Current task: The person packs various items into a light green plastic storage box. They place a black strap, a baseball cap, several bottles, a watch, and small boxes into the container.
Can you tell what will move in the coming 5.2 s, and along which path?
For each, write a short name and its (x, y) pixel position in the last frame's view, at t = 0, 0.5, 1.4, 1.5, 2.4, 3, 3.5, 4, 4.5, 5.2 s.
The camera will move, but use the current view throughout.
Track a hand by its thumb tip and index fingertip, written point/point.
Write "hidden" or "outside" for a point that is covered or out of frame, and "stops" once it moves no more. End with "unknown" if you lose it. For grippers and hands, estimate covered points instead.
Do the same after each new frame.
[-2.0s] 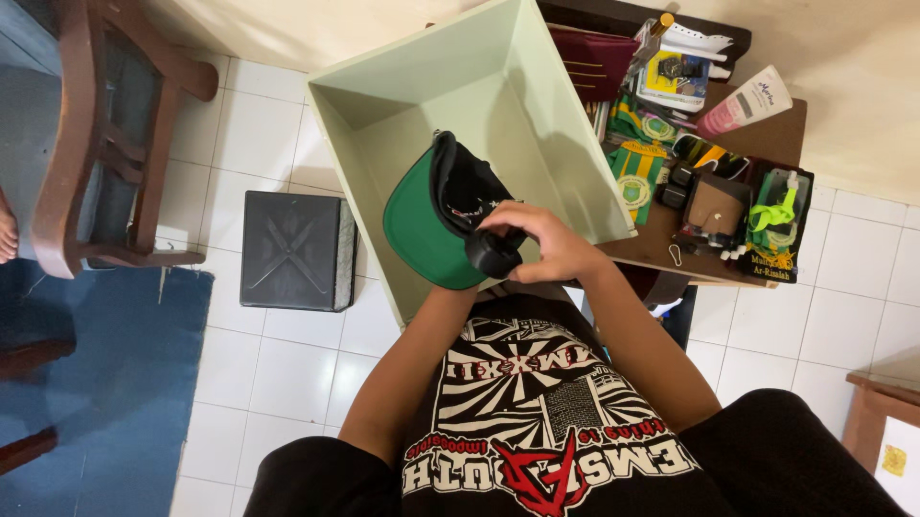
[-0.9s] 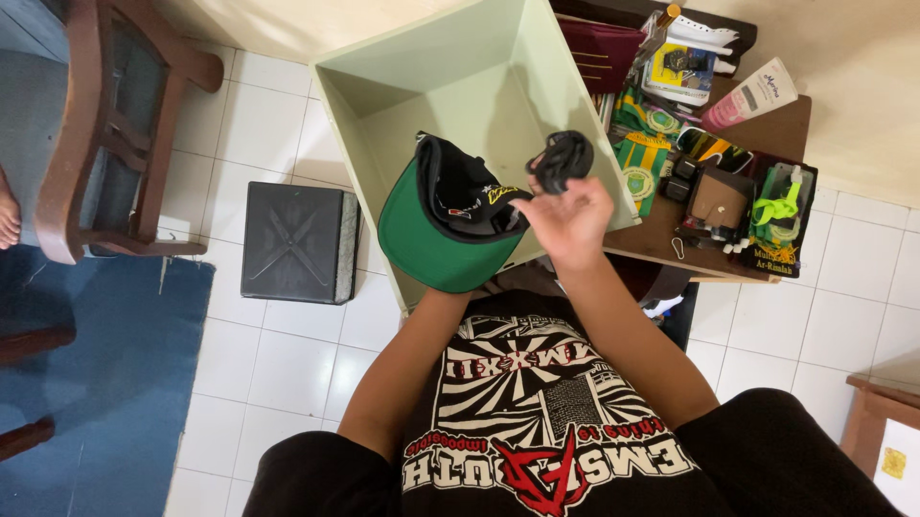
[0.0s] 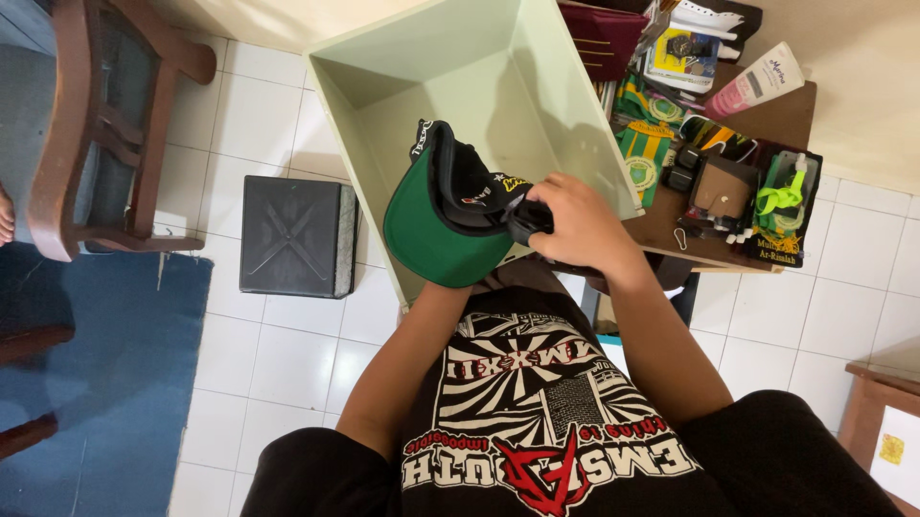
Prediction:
light green plastic storage box: (463, 132) (463, 132) (463, 132) (463, 132) (463, 132) (463, 132) (383, 141) (400, 132) (402, 147) (403, 147)
black baseball cap: (454, 204) (460, 203) (461, 210) (458, 211) (501, 146) (437, 125) (427, 103) (437, 89) (423, 101) (423, 101)
rolled black strap: (528, 220) (508, 215) (504, 204) hidden hidden hidden hidden hidden hidden hidden
left hand: (467, 194)/(476, 165) (419, 187)/(466, 166) (479, 203)/(496, 183) (478, 202)/(495, 187) (492, 180)/(433, 168) (418, 153)/(397, 125) (404, 114)/(381, 101) (440, 126)/(389, 91) (478, 239)/(471, 207) (520, 247)/(520, 239)
right hand: (538, 237)/(532, 202) (503, 234)/(509, 198) (489, 219)/(492, 198) (489, 224)/(492, 213) (508, 195)/(507, 170) (484, 234)/(484, 221) (528, 208)/(547, 186) (547, 207)/(560, 189) (542, 214)/(545, 185) (559, 238)/(549, 228)

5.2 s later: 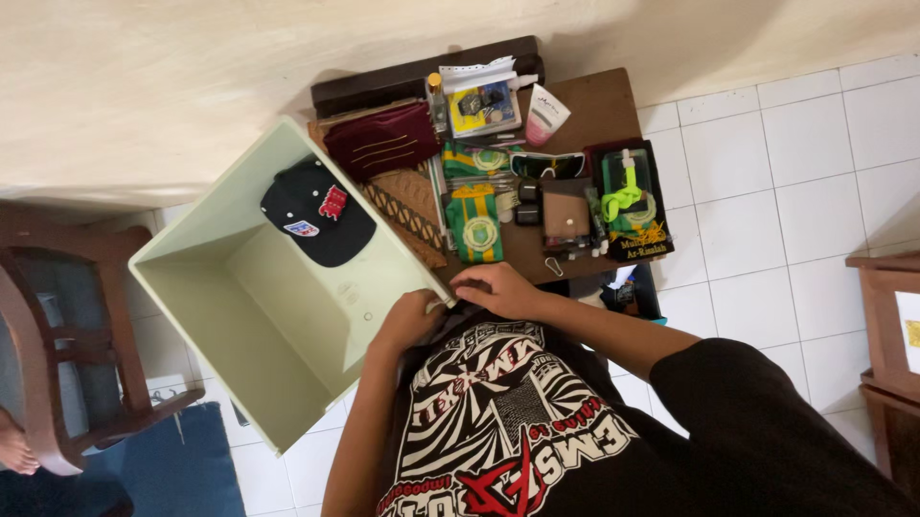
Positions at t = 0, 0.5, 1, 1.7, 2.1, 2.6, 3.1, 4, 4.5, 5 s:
light green plastic storage box: (290, 280) (274, 287) (273, 278) (286, 291) (292, 289) (290, 291) (282, 296) (275, 296) stops
pink and white tube: (545, 115) (545, 115) (537, 115) (308, 314) (312, 281) (382, 248) (365, 242) (362, 218) (366, 217) (365, 204)
left hand: (442, 306)/(442, 296) (397, 264)/(372, 253) (413, 263)/(383, 241) (320, 314)/(301, 305) (318, 277)/(305, 274) (387, 253)/(373, 240) (387, 280)/(357, 260) (365, 237)/(343, 221) (351, 223)/(342, 213) (347, 207)/(338, 203)
right hand: (461, 294)/(453, 285) (533, 121)/(554, 93) (565, 119)/(564, 109) (326, 311)/(310, 288) (383, 269)/(360, 222) (382, 277)/(367, 225) (399, 273)/(388, 234) (399, 287)/(386, 253) (395, 288)/(382, 256) (400, 287)/(393, 263)

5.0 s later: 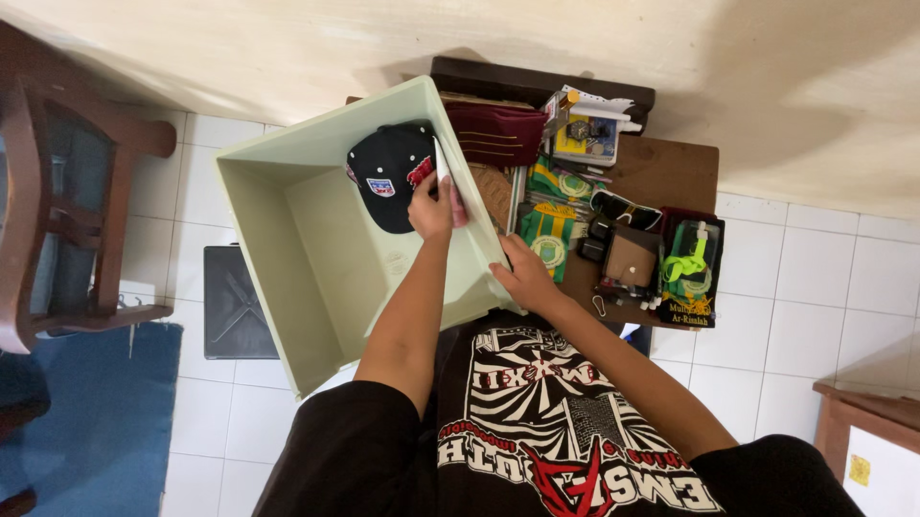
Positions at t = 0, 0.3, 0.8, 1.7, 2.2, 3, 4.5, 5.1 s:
light green plastic storage box: (368, 234) (372, 234) (367, 229) (369, 229) (362, 233) (344, 258) (336, 266) (335, 265)
clear perfume bottle with gold cap: (561, 112) (561, 112) (561, 112) (562, 99) (586, 120) (400, 291) (309, 219) (292, 198)
left hand: (447, 179)/(436, 172) (443, 187)/(431, 174) (441, 317)/(438, 306) (468, 320)/(463, 311) (448, 295)/(446, 284) (410, 304)/(389, 287) (330, 243)/(299, 242) (310, 218)/(300, 226)
right hand: (493, 266)/(491, 242) (492, 266)/(495, 237) (505, 276)/(497, 249) (551, 99)/(566, 107) (603, 133)/(606, 125) (403, 308)/(397, 277) (415, 291)/(412, 281) (416, 291)/(415, 282)

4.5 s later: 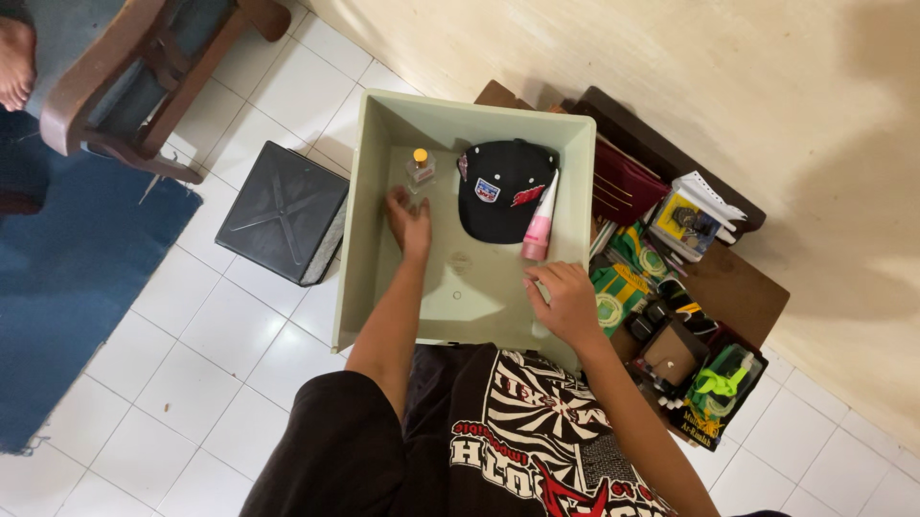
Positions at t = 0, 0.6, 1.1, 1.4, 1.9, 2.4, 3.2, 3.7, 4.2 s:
light green plastic storage box: (467, 227) (464, 226) (461, 226) (461, 222) (467, 224) (488, 216) (556, 214) (577, 191) (558, 202)
clear perfume bottle with gold cap: (420, 171) (413, 145) (395, 143) (394, 138) (398, 138) (404, 127) stops
folded white paper: (714, 197) (714, 197) (714, 197) (714, 197) (714, 197) (714, 197) (714, 197) (743, 176) (731, 258)
left hand: (426, 202)/(400, 187) (422, 171)/(402, 173) (409, 152)/(390, 170) (399, 155)/(385, 165) (389, 153)/(386, 149) (462, 202)/(462, 185) (569, 244)/(573, 222) (677, 311)/(692, 299) (689, 311)/(701, 306)
right hand: (527, 283)/(529, 273) (526, 283)/(528, 275) (528, 281)/(530, 275) (528, 279)/(530, 273) (533, 279)/(535, 273) (551, 271)/(552, 265) (753, 229)/(766, 223) (785, 203)/(792, 198) (771, 284)/(773, 270)

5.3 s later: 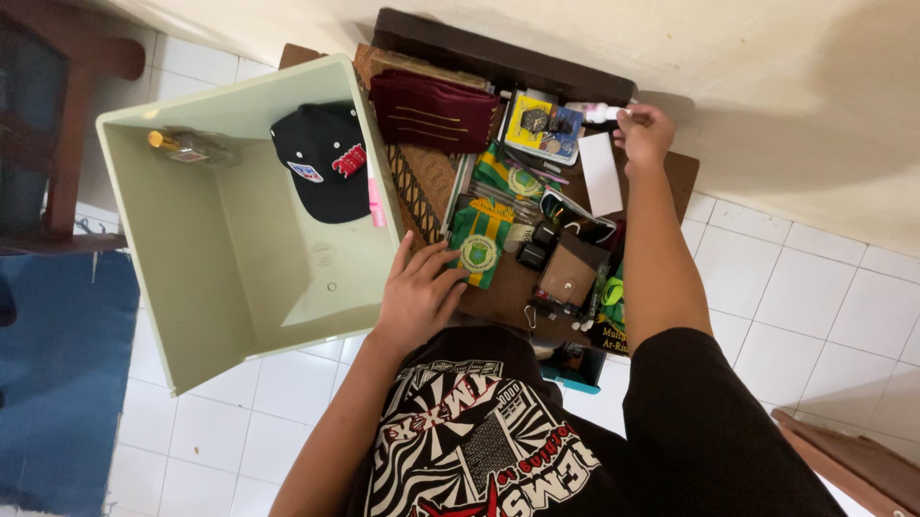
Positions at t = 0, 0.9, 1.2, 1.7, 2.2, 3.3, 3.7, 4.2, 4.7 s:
light green plastic storage box: (256, 223) (238, 263) (238, 263) (227, 263) (211, 268) (249, 255) (277, 237) stops
small white spray bottle: (601, 113) (363, 283) (286, 262) (217, 194) (238, 175) (236, 167) stops
left hand: (459, 287)/(462, 274) (337, 309)/(322, 284) (276, 278)/(259, 263) (206, 196)/(196, 186) (243, 190)/(224, 189) (418, 237)/(412, 210) (466, 233)/(467, 206) (472, 229)/(474, 211) (475, 228)/(475, 225)
right hand: (621, 113)/(628, 110) (345, 296)/(348, 284) (304, 322)/(300, 290) (307, 328)/(302, 314) (301, 325)/(297, 315) (460, 222)/(461, 216) (556, 118)/(562, 111) (548, 96)/(568, 116) (549, 96)/(568, 110)

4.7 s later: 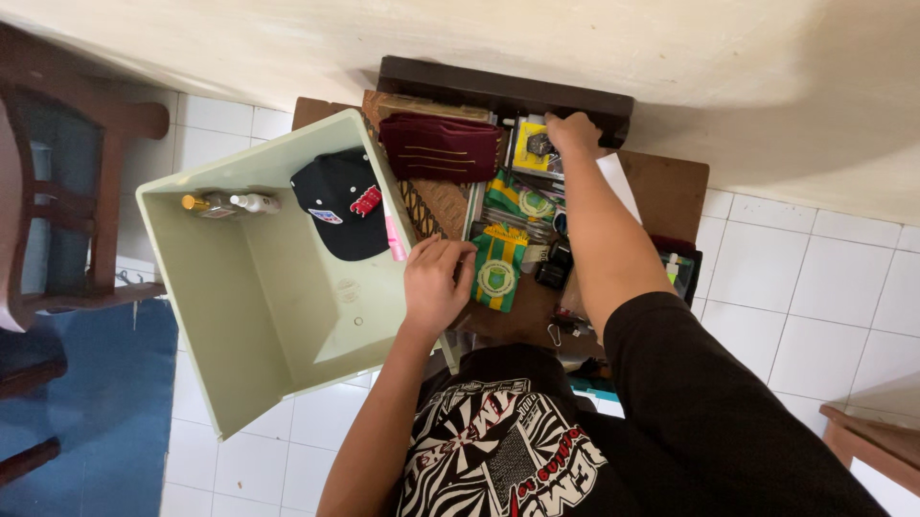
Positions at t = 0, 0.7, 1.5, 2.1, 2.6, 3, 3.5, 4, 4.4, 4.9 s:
light green plastic storage box: (292, 269) (299, 265) (311, 266) (311, 266) (324, 264) (335, 262) (323, 275) (323, 275) (300, 276) (291, 274)
larger white plastic bottle: (540, 121) (541, 120) (448, 226) (241, 365) (228, 308) (243, 275) (256, 232) (275, 219) stops
small whitish container: hidden hidden hidden (449, 203) (449, 203) (449, 203) (449, 203) (514, 166) (511, 157) (555, 240)
left hand: (470, 255)/(469, 252) (471, 257)/(472, 255) (437, 299)/(412, 251) (303, 344)/(291, 320) (271, 292)/(248, 288) (281, 265)/(256, 258) (288, 241)/(269, 234) (360, 339)/(357, 326) (394, 363)/(397, 350) (418, 361)/(422, 334)
right hand: (544, 114)/(566, 125) (548, 106)/(565, 115) (498, 223)/(478, 221) (322, 357)/(323, 320) (333, 378)/(334, 357) (345, 377)/(346, 359) (410, 283)/(408, 274) (508, 193)/(514, 179) (497, 195)/(506, 193) (550, 240)/(557, 239)

